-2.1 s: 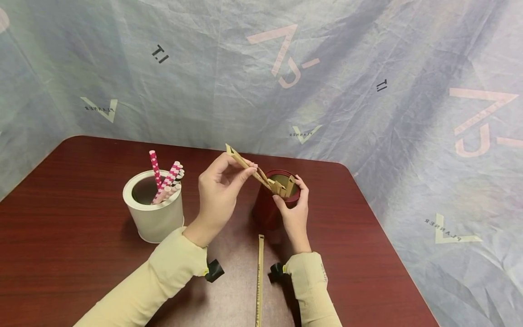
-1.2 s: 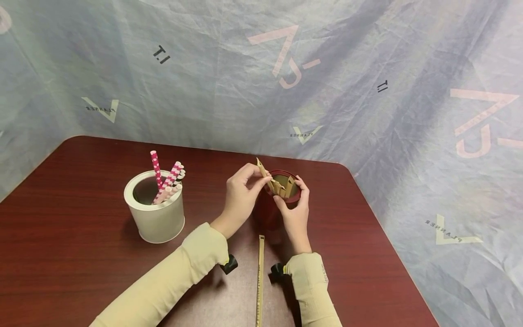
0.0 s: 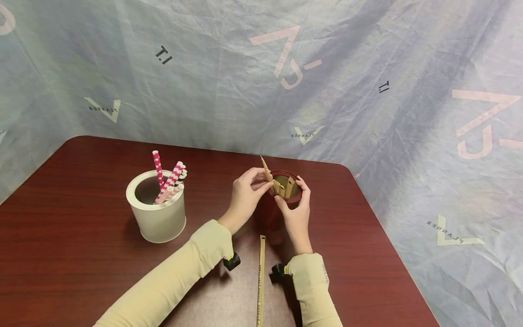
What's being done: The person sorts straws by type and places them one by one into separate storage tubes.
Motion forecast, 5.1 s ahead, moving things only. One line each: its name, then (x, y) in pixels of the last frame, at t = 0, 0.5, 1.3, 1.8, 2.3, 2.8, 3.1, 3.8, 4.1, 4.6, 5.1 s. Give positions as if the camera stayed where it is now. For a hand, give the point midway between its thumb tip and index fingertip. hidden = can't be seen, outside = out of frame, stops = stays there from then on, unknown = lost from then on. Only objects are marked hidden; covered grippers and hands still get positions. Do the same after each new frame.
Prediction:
brown paper-wrapped straw: (261, 283) (261, 283) (261, 283) (261, 283) (261, 283) (261, 283) (257, 282) (249, 273) (248, 264) (248, 213) (233, 170)
left hand: (273, 178) (266, 174) (260, 199) (258, 235) (258, 270) (263, 283) (256, 280) (250, 270) (253, 256) (253, 212) (242, 173)

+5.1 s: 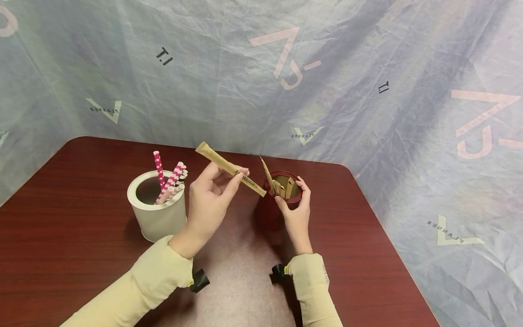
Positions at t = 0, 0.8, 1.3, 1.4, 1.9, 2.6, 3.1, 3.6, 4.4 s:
brown paper-wrapped straw: (233, 170) (252, 173) (257, 177) (259, 178) (265, 179) (269, 179) (268, 179) (269, 181) (273, 182)
left hand: (242, 173) (260, 174) (264, 176) (265, 176) (270, 178) (274, 182) (274, 181) stops

